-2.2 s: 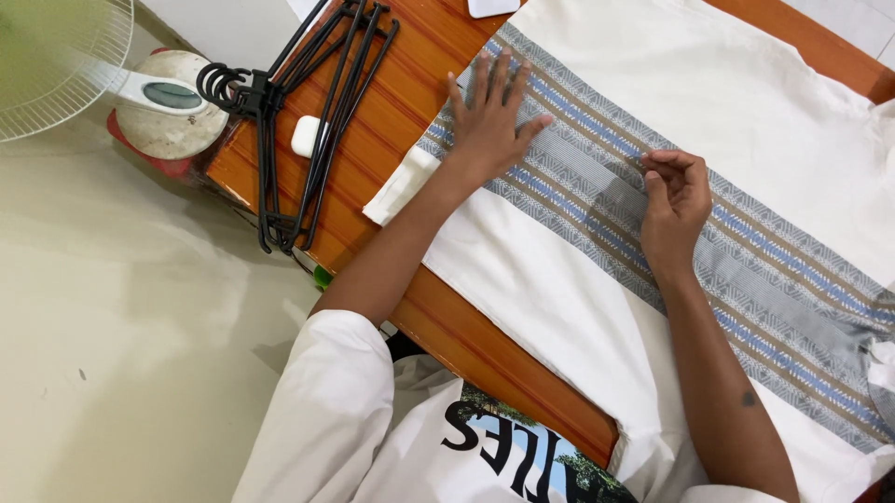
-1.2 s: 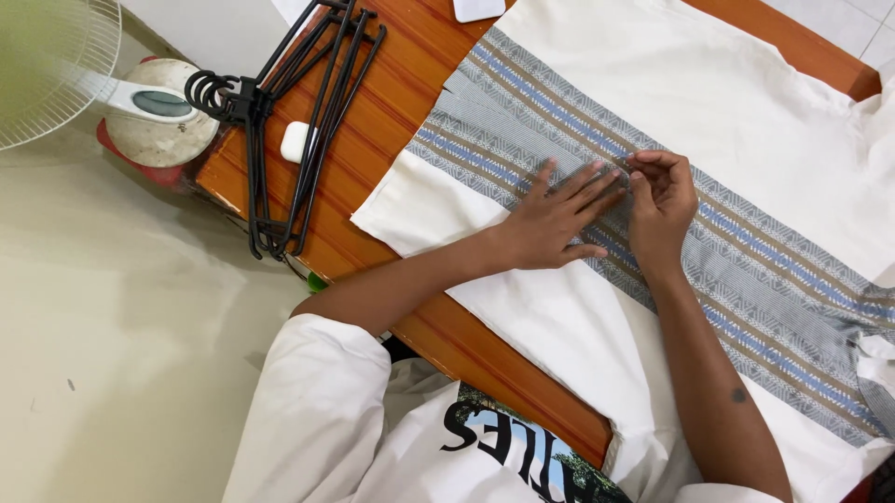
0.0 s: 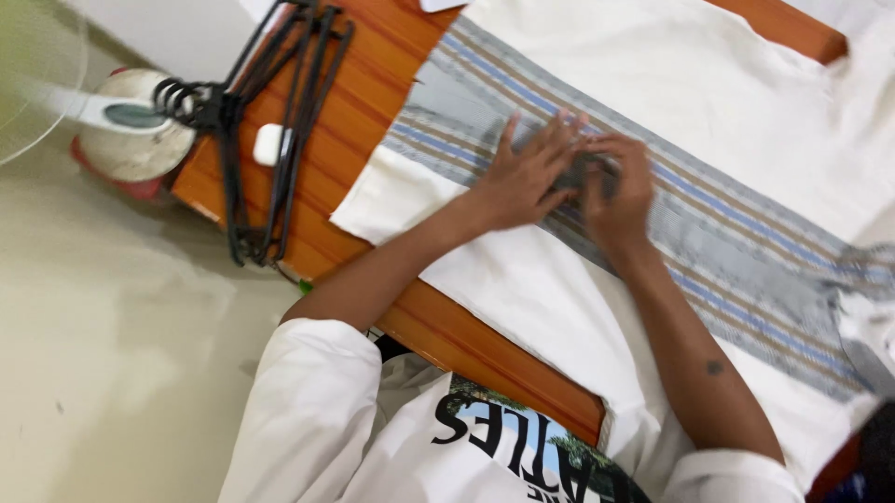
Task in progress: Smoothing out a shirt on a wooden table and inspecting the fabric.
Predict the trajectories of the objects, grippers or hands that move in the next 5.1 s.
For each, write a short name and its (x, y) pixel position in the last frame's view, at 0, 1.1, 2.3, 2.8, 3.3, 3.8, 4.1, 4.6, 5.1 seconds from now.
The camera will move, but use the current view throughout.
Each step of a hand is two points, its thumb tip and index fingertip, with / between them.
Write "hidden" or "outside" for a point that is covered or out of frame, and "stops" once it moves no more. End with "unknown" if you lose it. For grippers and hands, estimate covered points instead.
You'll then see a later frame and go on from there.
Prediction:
white shirt with grey patterned stripe: (636, 198) (636, 198) (633, 210) (632, 204) (628, 210) (616, 202) (637, 187) stops
left hand: (561, 186)/(568, 127) (580, 193)/(590, 139) (743, 202)/(769, 177) (739, 194)/(767, 171) (740, 192)/(767, 166) (735, 186)/(759, 160) (732, 188)/(756, 163) (709, 260)/(766, 188) (720, 261)/(763, 193)
right hand: (593, 159)/(594, 145) (605, 283)/(651, 237) outside outside (856, 324)/(884, 326) (828, 293)/(857, 293) (611, 313)/(651, 259) (655, 305)/(709, 264) (721, 301)/(796, 282)

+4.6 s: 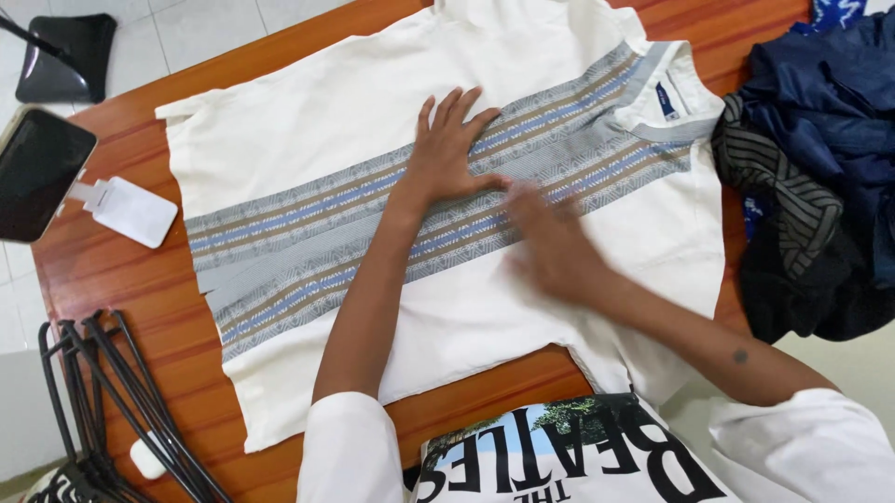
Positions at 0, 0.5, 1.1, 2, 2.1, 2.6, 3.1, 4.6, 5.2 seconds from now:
left hand: (512, 193)/(497, 112) (518, 188)/(500, 115) (540, 229)/(544, 205) (263, 232)/(221, 206) (278, 228)/(226, 203) (319, 229)/(281, 199) (409, 247)/(370, 199) (382, 244)/(341, 199) (386, 243)/(340, 201)
right hand: (510, 260)/(513, 197) (552, 207)/(578, 149) (488, 112)/(496, 92) (419, 111)/(430, 111) (417, 112)/(430, 110) (411, 120)/(424, 115) (375, 188)/(378, 173) (366, 223)/(349, 168) (369, 220)/(353, 168)

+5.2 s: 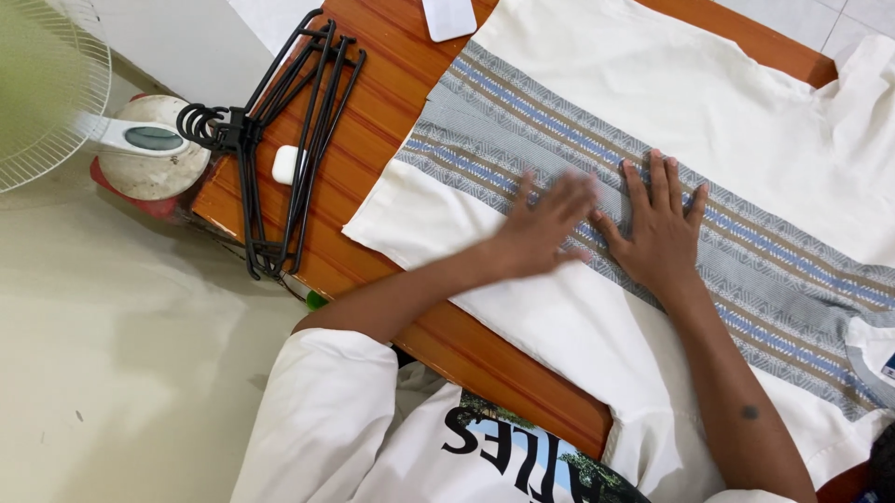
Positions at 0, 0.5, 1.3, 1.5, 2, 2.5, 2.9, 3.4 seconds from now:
left hand: (587, 245)/(590, 180) (529, 158)/(501, 104) (534, 150)/(511, 95) (587, 243)/(590, 180) (551, 170)/(535, 108) (530, 149)/(517, 97) (583, 231)/(582, 166) (520, 135)/(490, 80)

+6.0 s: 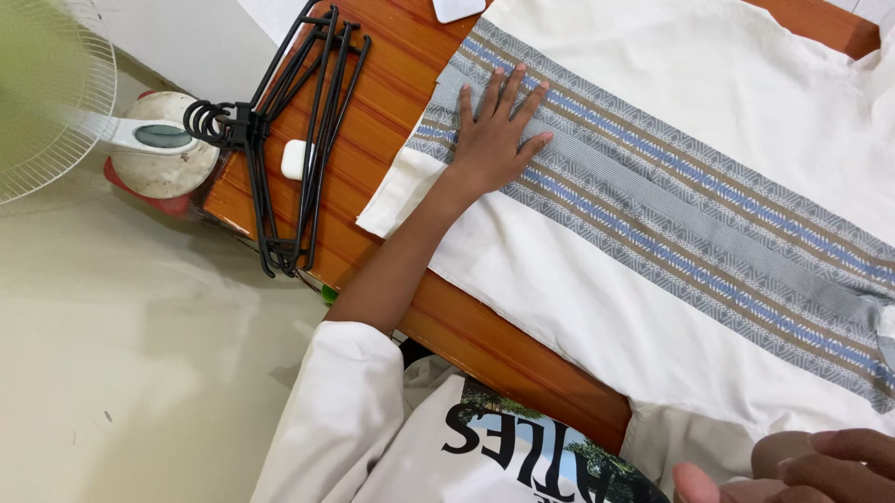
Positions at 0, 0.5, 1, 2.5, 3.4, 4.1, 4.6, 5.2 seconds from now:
left hand: (548, 138)/(545, 86) (547, 137)/(542, 85) (547, 140)/(543, 88) (519, 115)/(489, 57) (591, 220)/(585, 143) (598, 248)/(606, 177) (535, 131)/(501, 71) (527, 123)/(507, 69)

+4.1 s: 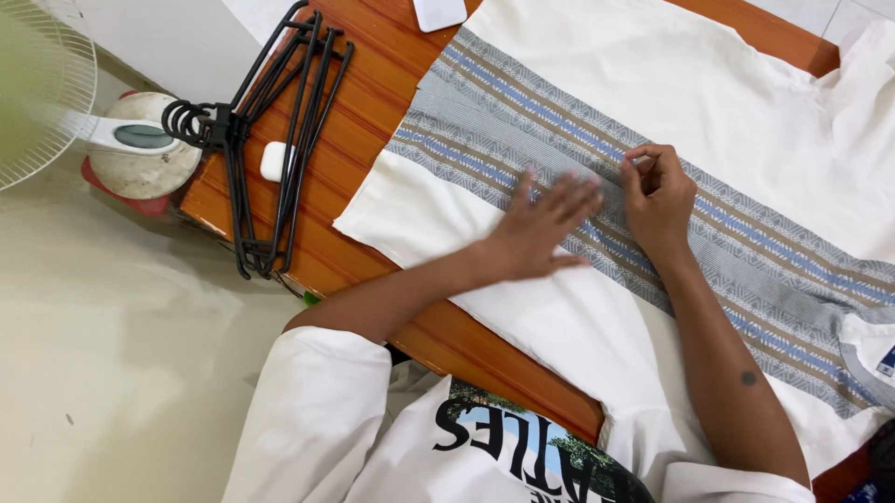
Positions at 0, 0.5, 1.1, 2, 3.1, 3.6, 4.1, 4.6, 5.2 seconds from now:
left hand: (589, 261)/(596, 192) (528, 146)/(495, 87) (521, 138)/(502, 85) (536, 159)/(506, 96) (566, 199)/(564, 139) (577, 218)/(565, 147) (530, 147)/(496, 87) (537, 157)/(513, 98) (548, 172)/(536, 113)
right hand: (624, 162)/(631, 157) (628, 164)/(626, 154) (618, 169)/(630, 158) (609, 169)/(620, 158) (611, 166)/(620, 161) (610, 168)/(621, 159) (607, 169)/(619, 160) stops

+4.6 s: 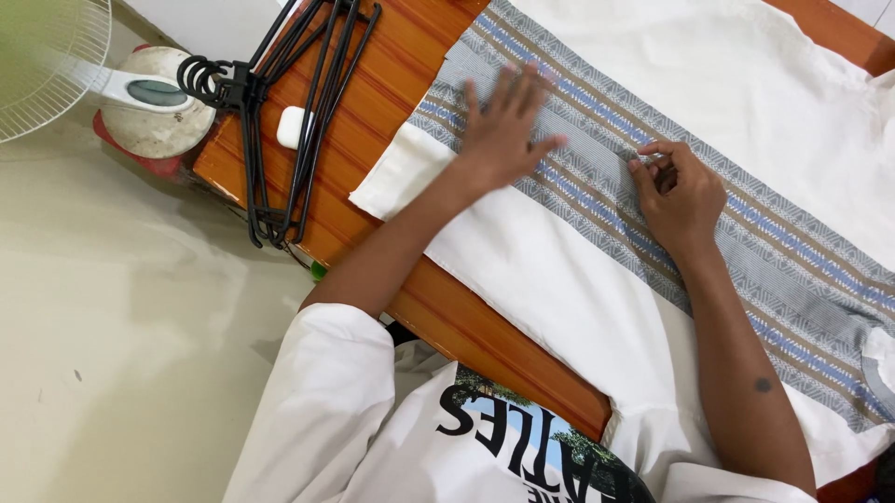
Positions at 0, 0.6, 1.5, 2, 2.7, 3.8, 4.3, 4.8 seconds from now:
left hand: (565, 140)/(545, 74) (575, 157)/(568, 93) (590, 175)/(572, 101) (564, 135)/(543, 68) (562, 142)/(535, 74) (596, 214)/(598, 143) (579, 158)/(560, 85) (564, 140)/(548, 76)

